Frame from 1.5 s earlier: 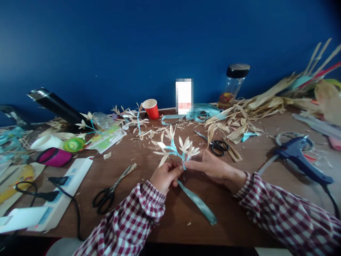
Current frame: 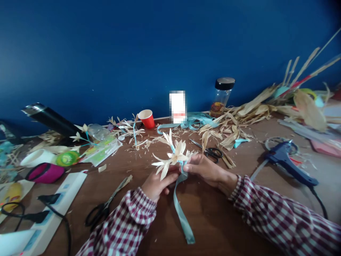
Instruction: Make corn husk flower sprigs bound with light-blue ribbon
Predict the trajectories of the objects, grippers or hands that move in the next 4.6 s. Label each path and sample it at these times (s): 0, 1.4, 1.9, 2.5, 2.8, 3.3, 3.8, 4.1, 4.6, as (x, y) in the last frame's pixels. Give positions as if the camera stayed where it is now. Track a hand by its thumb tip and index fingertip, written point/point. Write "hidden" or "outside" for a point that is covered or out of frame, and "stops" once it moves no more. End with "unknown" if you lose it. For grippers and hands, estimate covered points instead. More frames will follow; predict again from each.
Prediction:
corn husk flower sprig: (174, 156) (167, 154) (166, 155) (169, 156) (165, 159) (162, 161) (180, 170) (181, 164) (179, 159)
light-blue ribbon strip: (180, 210) (178, 208) (181, 200) (178, 200) (178, 200) (178, 200) (173, 201) stops
left hand: (180, 174)/(179, 167) (177, 170)/(176, 167) (175, 169)/(173, 167) (176, 172)/(176, 169) (176, 171)/(175, 170) (176, 171)/(174, 170) (179, 173)/(173, 174) (181, 176)/(179, 172) (179, 175)/(175, 172)
right hand: (184, 168)/(185, 171) (181, 162)/(180, 168) (179, 172)/(181, 173) (179, 178)/(177, 176) (179, 179)/(182, 178) (179, 180)/(179, 179) (180, 177)/(182, 181) (180, 178)/(178, 181) (181, 180)/(179, 187)

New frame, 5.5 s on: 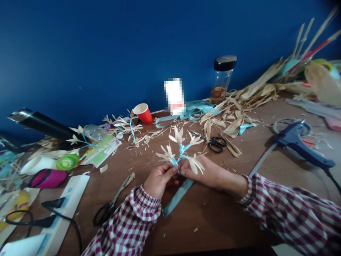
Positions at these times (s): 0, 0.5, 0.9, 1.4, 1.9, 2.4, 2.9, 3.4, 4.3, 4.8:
corn husk flower sprig: (180, 153) (178, 151) (175, 152) (177, 152) (173, 152) (168, 152) (164, 154) (154, 142) (157, 145) (156, 146)
light-blue ribbon strip: (178, 196) (178, 190) (186, 182) (193, 166) (179, 165) (175, 165) (171, 163) (167, 155) (169, 167) (169, 167)
left hand: (180, 168)/(179, 169) (178, 167)/(180, 173) (173, 168)/(174, 171) (176, 166)/(175, 173) (174, 164)/(172, 172) (172, 164)/(172, 169) (170, 162)/(169, 167) (157, 156)/(154, 160) (163, 162)/(159, 163) (164, 161)/(158, 162)
right hand: (182, 173)/(185, 178) (182, 169)/(185, 176) (181, 167)/(181, 174) (212, 158)/(213, 159) (184, 158)/(181, 157) (175, 156)/(175, 156) (171, 157)/(176, 157) (174, 158)/(168, 155) (151, 157)/(161, 158) (153, 158)/(160, 155)

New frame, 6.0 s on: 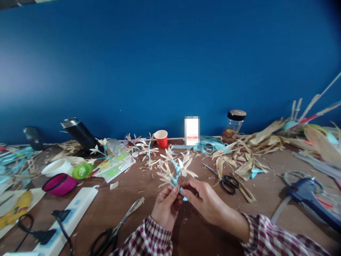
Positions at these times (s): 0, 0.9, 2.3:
corn husk flower sprig: (176, 171) (189, 183) (196, 186)
light-blue ribbon strip: (184, 196) (195, 204) (221, 205)
left hand: (180, 189)/(175, 189) (190, 199)/(185, 205) (191, 210)/(194, 204)
right hand: (184, 190)/(181, 191) (205, 199)/(208, 204) (264, 214)/(250, 210)

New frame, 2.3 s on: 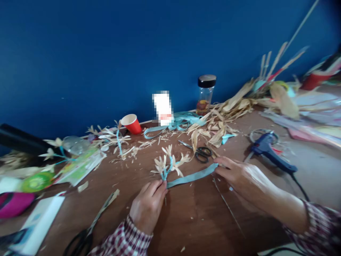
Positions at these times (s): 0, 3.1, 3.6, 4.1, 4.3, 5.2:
light-blue ribbon strip: (194, 176) (166, 184) stops
blue hot glue gun: (269, 149) (174, 186) (175, 185) (176, 184) (174, 184) (183, 180)
left hand: (164, 189)/(167, 183) (164, 195)/(165, 192) stops
right hand: (229, 175)/(217, 175) (197, 190)/(206, 202) unknown

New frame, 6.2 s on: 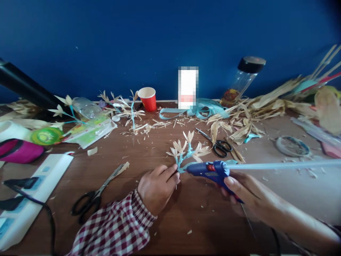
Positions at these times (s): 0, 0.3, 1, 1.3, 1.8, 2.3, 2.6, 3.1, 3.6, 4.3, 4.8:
blue hot glue gun: (214, 171) (214, 171) (222, 168) (216, 168) (218, 168) (229, 168) (223, 172) (216, 172) (284, 164) (300, 153) (301, 155)
right hand: (222, 178)/(220, 190) (224, 177)/(223, 188) (228, 177)/(226, 189) (224, 176)/(222, 186) (227, 175)/(225, 187) (239, 176)/(240, 192) (231, 180)/(230, 195) (227, 180)/(222, 190) (305, 173)/(284, 182) (303, 160)/(318, 156) (202, 175)/(189, 171)

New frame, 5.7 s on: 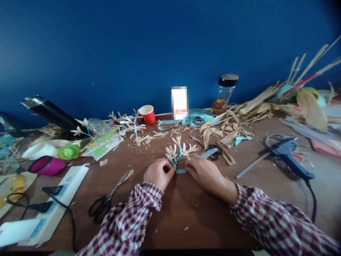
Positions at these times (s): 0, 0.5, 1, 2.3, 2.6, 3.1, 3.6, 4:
corn husk flower sprig: (178, 152) (180, 153) (182, 154) (180, 156) (180, 155) (181, 152) (185, 146) (179, 137)
light-blue ribbon strip: (184, 170) (206, 154) (205, 155) (193, 170) (206, 156) (202, 163) (206, 169) (200, 161)
left hand: (174, 167)/(171, 170) (177, 168)/(175, 170) (181, 170)/(177, 170) (184, 173)/(176, 182) (181, 170)/(179, 177) (185, 165)/(185, 166) (194, 161)/(190, 162) (187, 150)/(184, 152)
right hand: (188, 166)/(189, 169) (187, 166)/(187, 170) (188, 169)/(187, 172) (194, 166)/(192, 171) (191, 171)/(193, 177) (189, 181)/(190, 185) (190, 183)/(186, 184) (191, 186)/(182, 173)

